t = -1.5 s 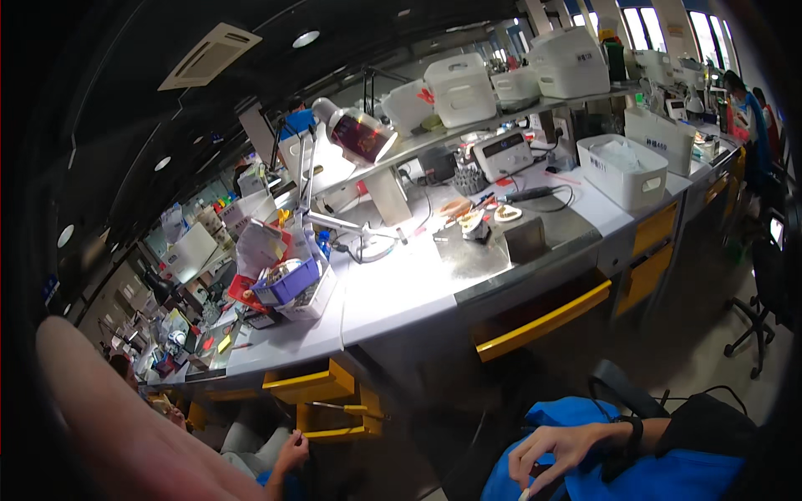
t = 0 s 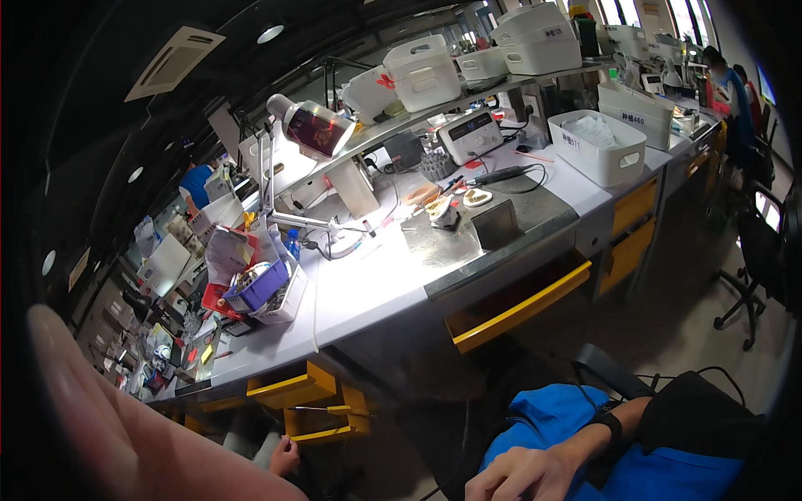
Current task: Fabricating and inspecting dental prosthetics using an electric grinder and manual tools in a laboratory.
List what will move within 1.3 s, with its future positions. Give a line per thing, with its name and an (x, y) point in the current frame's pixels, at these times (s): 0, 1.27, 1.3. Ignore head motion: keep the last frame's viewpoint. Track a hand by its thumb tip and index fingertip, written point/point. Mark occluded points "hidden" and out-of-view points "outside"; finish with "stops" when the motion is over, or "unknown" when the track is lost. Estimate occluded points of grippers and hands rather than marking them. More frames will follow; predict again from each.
left hand: (131, 459)/(70, 335) (174, 483)/(130, 433) (174, 481)/(131, 434)
right hand: outside (535, 380)/(523, 372) (535, 374)/(524, 367)

